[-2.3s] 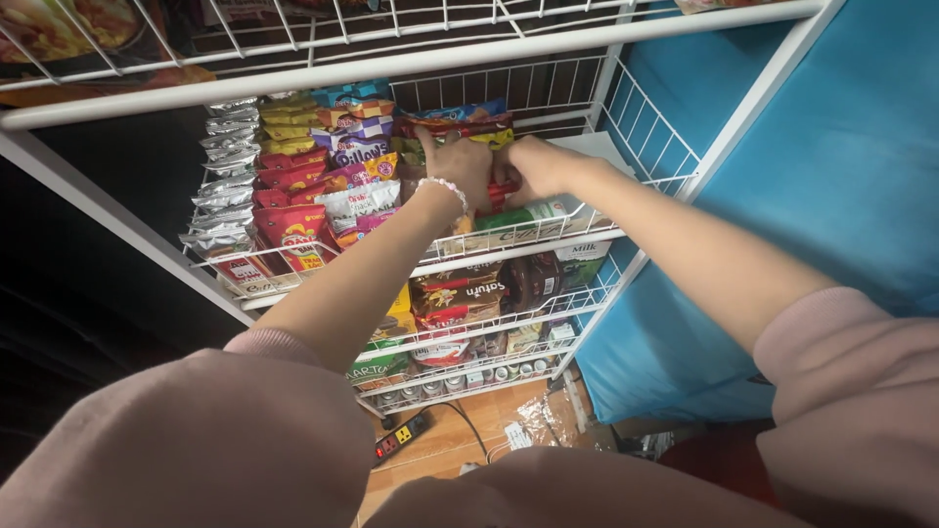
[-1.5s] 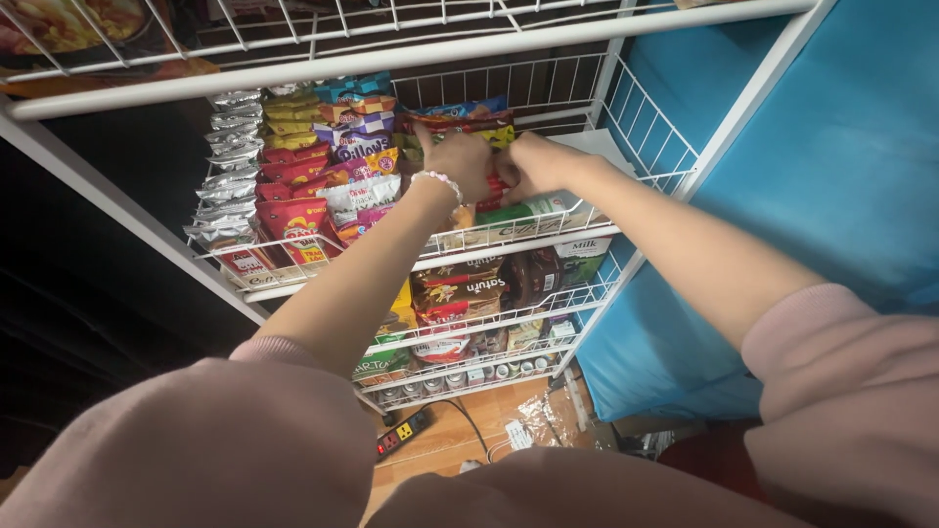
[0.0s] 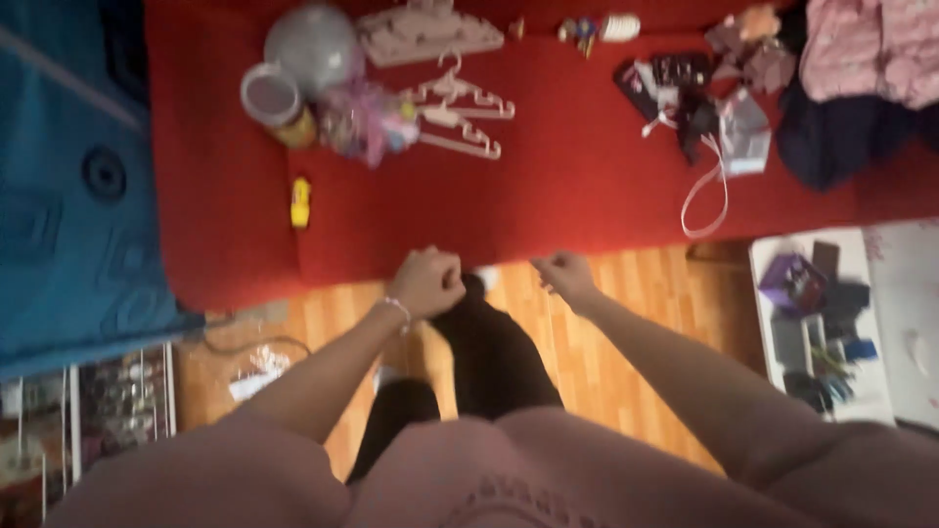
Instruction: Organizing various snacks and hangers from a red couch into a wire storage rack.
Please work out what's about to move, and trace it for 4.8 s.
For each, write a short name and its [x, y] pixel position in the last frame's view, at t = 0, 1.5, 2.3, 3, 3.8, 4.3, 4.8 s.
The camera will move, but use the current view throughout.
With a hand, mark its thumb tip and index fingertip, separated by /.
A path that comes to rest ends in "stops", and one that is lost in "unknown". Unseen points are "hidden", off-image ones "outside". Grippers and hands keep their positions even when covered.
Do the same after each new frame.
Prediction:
red snack packet: hidden [613, 42] [453, 173] outside outside outside outside
left hand: [460, 287]/[447, 284] [591, 39]/[588, 58] [431, 172]/[428, 179] outside outside outside outside/[0, 483]
right hand: [533, 261]/[543, 273] [624, 63]/[630, 68] [480, 173]/[483, 188] outside outside outside outside

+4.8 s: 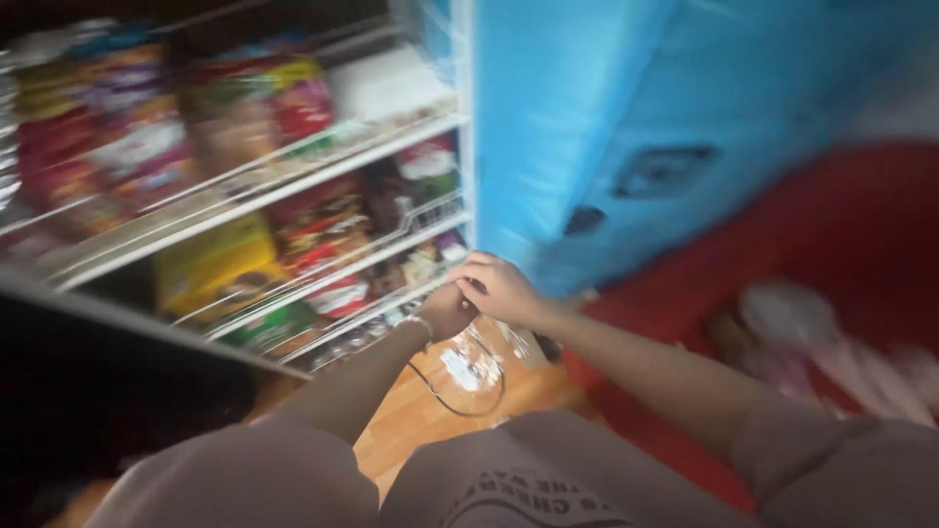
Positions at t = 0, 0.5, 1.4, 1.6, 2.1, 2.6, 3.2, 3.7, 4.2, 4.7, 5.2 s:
small red-lidded snack cup: outside outside outside outside outside [902, 480] [777, 463] [527, 287] [427, 18] hidden hidden
small red-lidded snack cup: outside outside outside outside outside outside [884, 492] [602, 342] [495, 186] outside outside
small blue-lidded snack cup: outside outside outside outside hidden hidden [855, 501] [585, 369] [476, 204] [428, 3] [414, 4]
small yellow-lidded snack cup: outside outside outside outside outside outside outside [585, 399] [478, 238] [433, 40] [428, 39]
left hand: [475, 308]/[480, 301] [609, 425]/[610, 428] outside/[891, 527] outside outside outside [810, 460]/[789, 458] [561, 287]/[546, 291] [440, 17]/outside [439, 47]/[445, 44] [425, 3]/outside
right hand: [460, 283]/[451, 282] [725, 497]/[719, 488] outside outside outside outside [883, 475]/[862, 499] [594, 332]/[576, 343] [487, 166]/[471, 179] outside outside

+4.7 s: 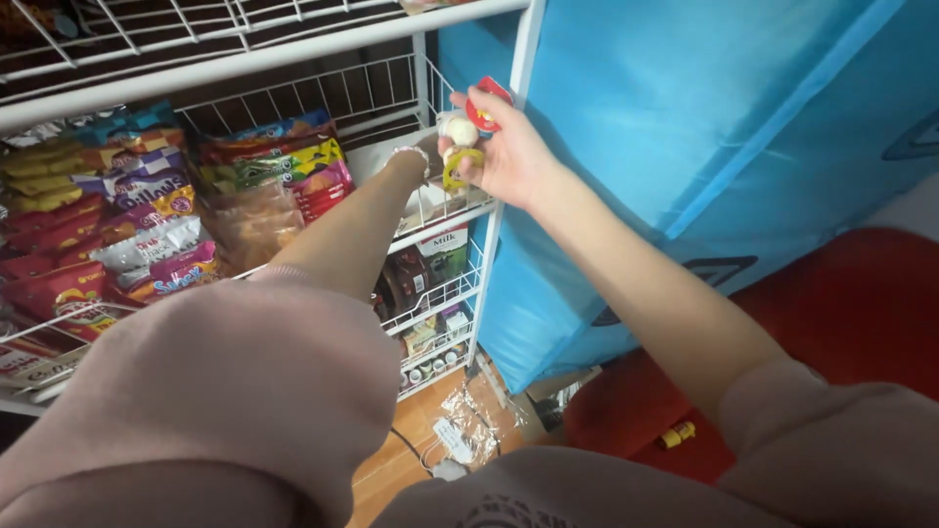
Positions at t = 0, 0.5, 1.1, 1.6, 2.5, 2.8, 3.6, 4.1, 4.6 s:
small red-lidded snack cup: [486, 106] [479, 114] [496, 104] [472, 109] [408, 177] [393, 192] [411, 203] stops
small blue-lidded snack cup: [459, 131] [442, 128] hidden hidden hidden [459, 194] [459, 194] hidden hidden
small yellow-lidded snack cup: [462, 166] [454, 162] [482, 161] [471, 176] [460, 141] [446, 120] hidden hidden hidden
left hand: [451, 150]/[456, 145] [454, 128]/[440, 113] [439, 194]/[433, 185] [457, 101]/[473, 81] [388, 208]/[382, 190] [426, 174]/[412, 180] [440, 150]/[434, 133] [442, 163]/[433, 163] [423, 143]/[432, 151]
right hand: [469, 92]/[449, 97] [462, 97]/[446, 114] [473, 94]/[463, 107] [477, 67]/[456, 135] [471, 126]/[456, 126] [466, 94]/[435, 105] [452, 164]/[445, 155] [441, 157]/[439, 148] [436, 131]/[430, 127]

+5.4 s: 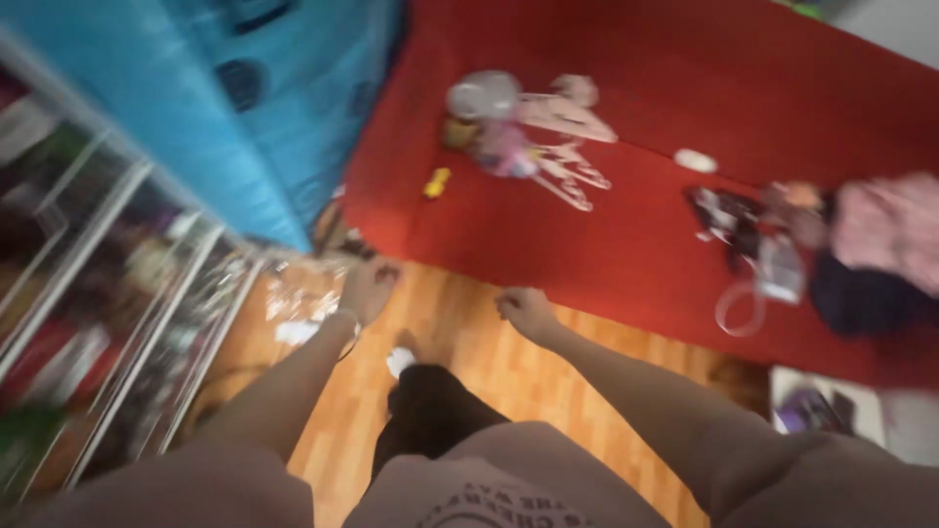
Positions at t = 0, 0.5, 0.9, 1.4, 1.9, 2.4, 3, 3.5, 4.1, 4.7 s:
small white-tipped snack cup: hidden hidden hidden hidden hidden [776, 213] [698, 218] [536, 335] [46, 213] outside
left hand: [393, 273]/[403, 272] [588, 277]/[587, 280] [639, 278]/[633, 283] [675, 259]/[668, 266] [692, 282]/[686, 289] [716, 285]/[713, 296] [712, 216]/[693, 209] [556, 333]/[535, 336] [61, 197]/[4, 193] outside
right hand: [501, 305]/[496, 305] [665, 320]/[659, 320] [721, 309]/[719, 312] [771, 272]/[766, 275] [763, 242]/[763, 244] [781, 209]/[776, 218] [698, 209]/[698, 220] [529, 315]/[542, 322] [161, 147]/[161, 164] outside

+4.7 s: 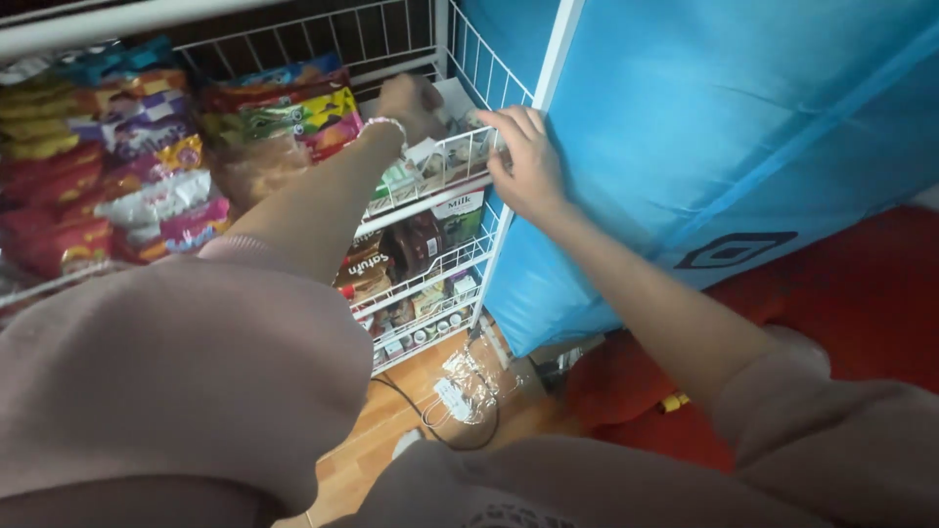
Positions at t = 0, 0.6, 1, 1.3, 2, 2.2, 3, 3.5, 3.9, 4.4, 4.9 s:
pink plastic bag of sweets: [778, 426] [778, 426] [778, 426] [778, 426] [785, 427] [785, 429] [760, 467] [756, 474] [786, 471] [752, 468] [766, 466]
left hand: [448, 133]/[444, 104] [517, 106]/[514, 109] [654, 410]/[654, 408] [769, 453]/[763, 452] [792, 428]/[775, 421] [786, 444]/[777, 437] [746, 521]/[752, 491] [728, 487]/[715, 484] [766, 485]/[760, 486] [729, 465]/[707, 461] [751, 491]/[756, 484]
right hand: [500, 151]/[477, 115] [506, 207]/[508, 170] [655, 425]/[659, 403] [793, 485]/[788, 475] [793, 432]/[793, 433] [805, 448]/[811, 452] [772, 507]/[776, 492] [781, 514]/[787, 519] [797, 508]/[788, 485] [757, 501]/[772, 497] [781, 500]/[774, 477]

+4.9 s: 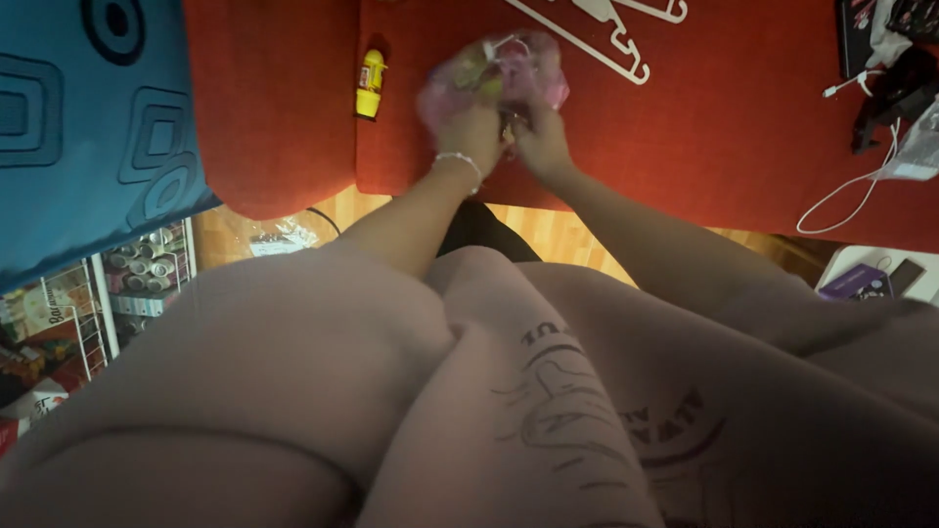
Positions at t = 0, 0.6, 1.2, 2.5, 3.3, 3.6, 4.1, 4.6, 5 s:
pink plastic bag of sweets: [493, 85] [483, 95] [488, 99] [471, 113] [471, 113] [471, 113] hidden hidden hidden
small blue-lidded snack cup: hidden hidden hidden [459, 134] [162, 386] outside outside outside outside
red-lidded snack cups, held as a bunch: hidden hidden hidden [538, 156] [273, 347] outside outside hidden hidden
left hand: [497, 132]/[499, 116] [455, 122]/[463, 97] [477, 152]/[463, 113] [447, 137]/[447, 141] [136, 413]/[136, 378] outside outside outside outside
right hand: [521, 121]/[502, 98] [528, 141]/[503, 112] [508, 137]/[520, 130] [530, 131]/[515, 133] [230, 337]/[233, 343] outside unknown

